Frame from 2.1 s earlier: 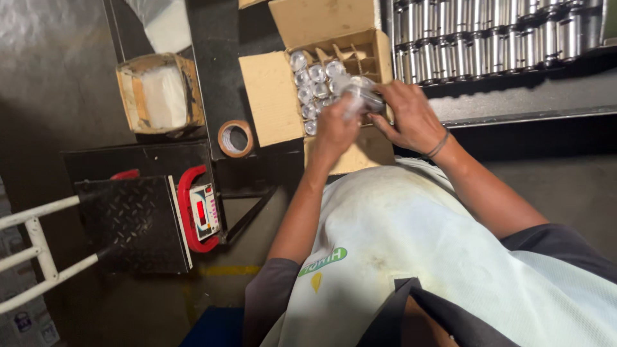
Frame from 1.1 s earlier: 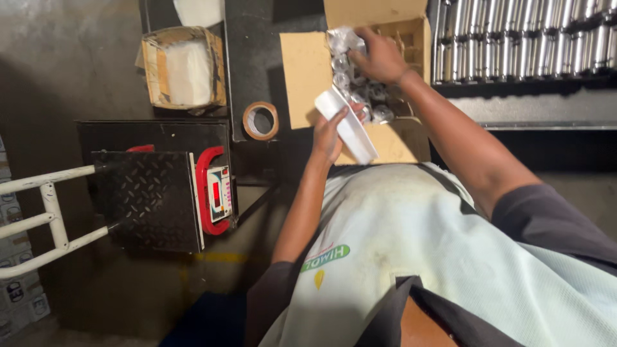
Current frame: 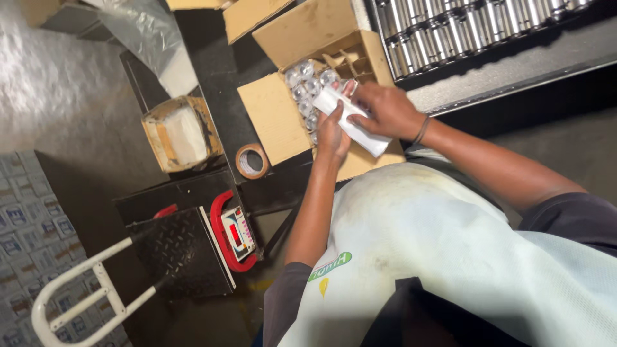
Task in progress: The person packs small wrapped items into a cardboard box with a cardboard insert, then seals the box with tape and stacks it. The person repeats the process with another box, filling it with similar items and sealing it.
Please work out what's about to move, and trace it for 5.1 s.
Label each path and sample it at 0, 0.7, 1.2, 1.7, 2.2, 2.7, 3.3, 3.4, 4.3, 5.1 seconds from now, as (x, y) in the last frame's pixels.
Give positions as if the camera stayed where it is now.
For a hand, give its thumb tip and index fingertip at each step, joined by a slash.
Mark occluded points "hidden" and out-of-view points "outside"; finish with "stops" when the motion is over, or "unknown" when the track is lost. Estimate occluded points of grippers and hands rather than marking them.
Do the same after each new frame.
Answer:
steel pin: hidden hidden (412, 77) (354, 115) (355, 123) (328, 62) (320, 62) stops
thin bundle of plastic bags: (351, 121) (324, 105) (343, 102) (348, 118) (317, 144) (326, 144) (327, 147) (332, 143) (342, 95) (347, 103)
clear plastic bag: hidden (344, 95) (362, 88) (330, 120) (346, 118) (317, 59) stops
clear plastic bag: hidden hidden hidden hidden hidden hidden hidden hidden (376, 108) (361, 94)
left hand: (341, 103)/(339, 83) (338, 100)/(332, 99) (353, 95)/(349, 97) (358, 111)/(363, 115) (309, 117)/(316, 122) (319, 126)/(321, 115) (320, 124)/(324, 116) (324, 123)/(330, 113) (356, 97)/(354, 99) (355, 99)/(351, 104)
right hand: (357, 106)/(360, 97) (441, 40)/(451, 6) (431, 54)/(424, 71) (363, 109)/(357, 105) (361, 125)/(355, 108) (334, 84)/(329, 48) (311, 49)/(324, 34) (316, 43)/(324, 37) (392, 103)/(396, 95) outside/(474, 10)

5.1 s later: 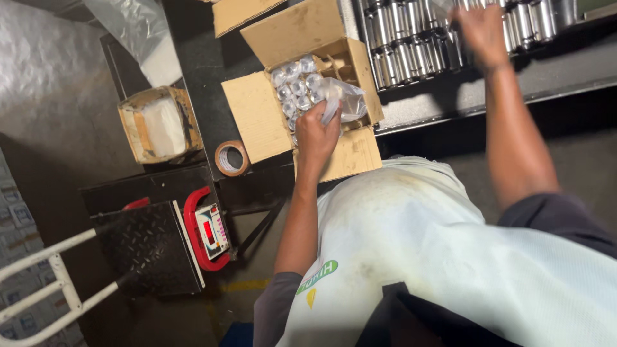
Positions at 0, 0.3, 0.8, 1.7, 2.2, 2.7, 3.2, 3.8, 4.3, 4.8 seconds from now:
steel pin: (445, 10) (343, 102) (360, 47) (323, 54) stops
steel pin: hidden hidden hidden hidden (534, 22) (355, 100) (366, 64) (325, 70) stops
thin bundle of plastic bags: (331, 108) (349, 118) (306, 139) (356, 126) (351, 109) hidden hidden hidden hidden hidden
clear plastic bag: (345, 99) (332, 101) (355, 36) (325, 59) (325, 59) (325, 59) (325, 59) hidden hidden hidden
left hand: (339, 105)/(335, 109) (347, 110)/(356, 109) (299, 114)/(303, 114) (350, 105)/(354, 116) (347, 103)/(345, 115) (359, 105)/(363, 112) (296, 131)/(304, 143) (249, 133)/(258, 146) (180, 118)/(170, 116) (179, 118)/(176, 121)
right hand: (449, 6)/(455, 32) (367, 120)/(364, 100) (360, 61)/(376, 28) (354, 126)/(344, 98) (517, 29)/(534, 32) (367, 96)/(368, 84) (364, 76)/(372, 57) (348, 103)/(350, 100) (365, 103)/(367, 103) (373, 104)/(375, 106)

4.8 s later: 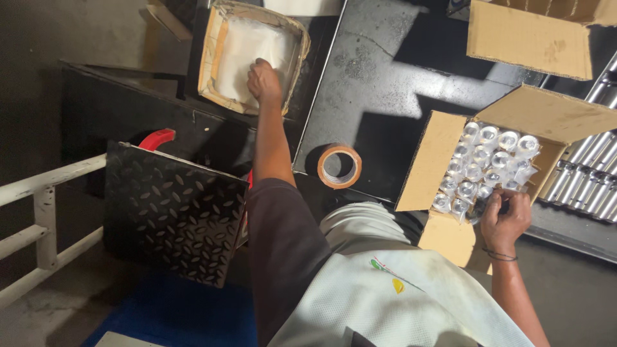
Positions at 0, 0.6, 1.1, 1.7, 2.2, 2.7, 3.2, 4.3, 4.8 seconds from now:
white stack of plastic bags: (253, 56) (256, 54) (253, 56) (330, 74) (495, 183) (506, 254) (499, 234) (503, 260) (479, 246)
left hand: (267, 62)/(260, 61) (271, 68)/(264, 69) (271, 75)/(265, 70) (317, 77)/(308, 66) (460, 183)/(446, 150) (478, 257)/(501, 225) (468, 210)/(471, 196) (470, 255)/(482, 206) (436, 220)/(459, 222)
right hand: (497, 196)/(496, 199) (498, 195)/(497, 197) (500, 193)/(498, 195) (494, 175)/(497, 175) (511, 193)/(513, 181) (526, 252)/(532, 222) (512, 242)/(515, 230) (532, 279)/(524, 226) (501, 250)/(496, 239)

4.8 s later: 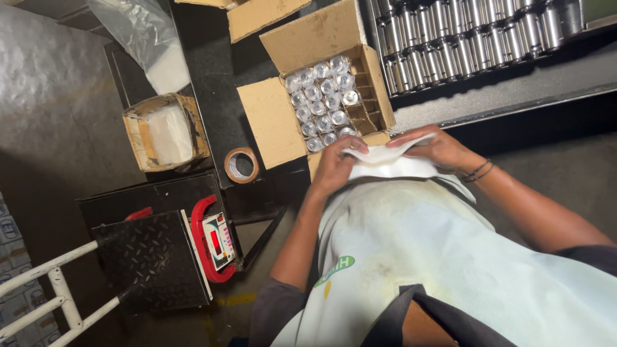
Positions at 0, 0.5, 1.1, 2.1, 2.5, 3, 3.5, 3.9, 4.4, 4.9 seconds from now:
steel pin: hidden hidden hidden hidden hidden hidden (547, 6) (420, 113) (410, 103) (386, 110)
white stack of plastic bags: (389, 160) (346, 116) (352, 103) (350, 132) (378, 97) (338, 113) (354, 120) (385, 116) (329, 156) (358, 141)
clear plastic bag: hidden hidden hidden (401, 87) (400, 125) (355, 107) (381, 105) (387, 94) (409, 97) (384, 106)
left hand: (346, 161)/(360, 151) (340, 91)/(343, 82) (348, 88)/(338, 85) (346, 110)/(354, 109) (385, 109)/(381, 102) (348, 114)/(339, 115) (369, 114)/(360, 114) (395, 119)/(391, 105) (327, 129)/(328, 131) (346, 123)/(355, 115)
right hand: (415, 153)/(401, 145) (378, 158)/(366, 131) (361, 112)/(364, 106) (410, 82)/(408, 91) (406, 118)/(411, 105) (486, 67)/(509, 51) (531, 10)/(549, 19) (434, 120)/(424, 113) (398, 124)/(401, 104) (373, 120)/(374, 116)

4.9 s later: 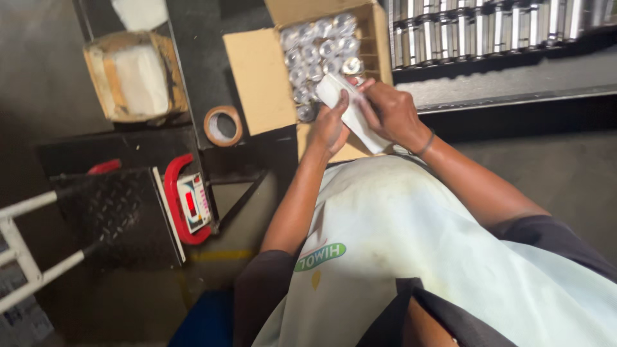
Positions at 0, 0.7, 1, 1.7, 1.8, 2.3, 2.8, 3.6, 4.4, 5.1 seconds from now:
steel pin: (387, 82) (355, 87) stops
steel pin: hidden hidden hidden (389, 74) (377, 71) (375, 100) (358, 106) stops
steel pin: hidden hidden hidden hidden hidden hidden hidden hidden (373, 80) (388, 87)
white stack of plastic bags: (351, 113) (329, 81) (338, 82) (368, 103) (368, 99) (320, 127) (331, 117) (327, 87) (351, 90) (320, 120)
clear plastic bag: (387, 78) (354, 85) hidden hidden hidden hidden hidden hidden hidden hidden
clear plastic bag: hidden (352, 91) (362, 79) (352, 83) (333, 72) (363, 98) (358, 106) stops
clear plastic bag: hidden hidden hidden hidden hidden hidden hidden (352, 92) (372, 84) (381, 99)
left hand: (341, 91)/(352, 83) (341, 81)/(332, 84) (352, 77)/(344, 81) (377, 101)/(376, 93) (377, 102)/(376, 87) (320, 94)/(324, 99) (338, 97)/(342, 89) (341, 91)/(334, 90) (369, 75)/(376, 76) (327, 87)/(330, 98)

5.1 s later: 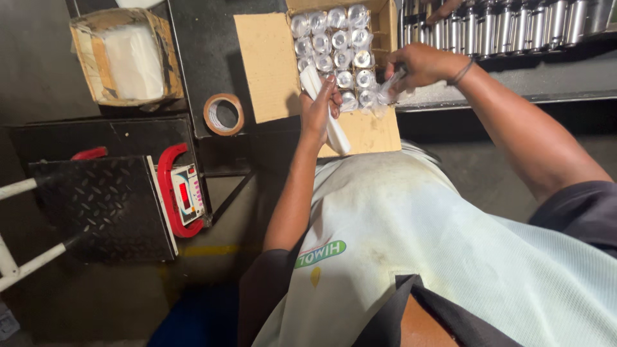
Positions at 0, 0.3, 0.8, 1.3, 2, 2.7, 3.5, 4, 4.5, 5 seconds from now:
steel pin: (393, 81) (381, 89) (379, 95) (380, 96) (382, 96) (382, 96) (382, 96) (382, 96) hidden hidden
steel pin: hidden hidden hidden hidden hidden (376, 94) (385, 74) (384, 72) (383, 77) (382, 82)
white stack of plastic bags: (325, 111) (331, 109) (331, 114) (341, 104) (332, 80) (315, 118) (325, 119) (321, 121) (318, 111) (340, 80)
clear plastic bag: hidden hidden hidden (366, 93) (360, 80) (354, 90) (386, 78) (387, 74) (385, 78) (382, 82)
left hand: (334, 77)/(336, 89) (346, 80)/(344, 91) (344, 93)/(343, 86) (332, 78)/(343, 71) (346, 77)/(335, 86) (321, 82)/(325, 92) (328, 87)/(331, 93) (324, 92)/(324, 95) (322, 91)/(326, 81) (347, 83)/(341, 73)
right hand: (385, 102)/(382, 86) (378, 94)/(373, 82) (386, 94)/(389, 80) (364, 76)/(367, 79) (415, 0)/(415, 7) (372, 99)/(371, 86) (375, 87)/(376, 71) (380, 84)/(364, 55) (354, 84)/(358, 68) (358, 98)/(359, 74)

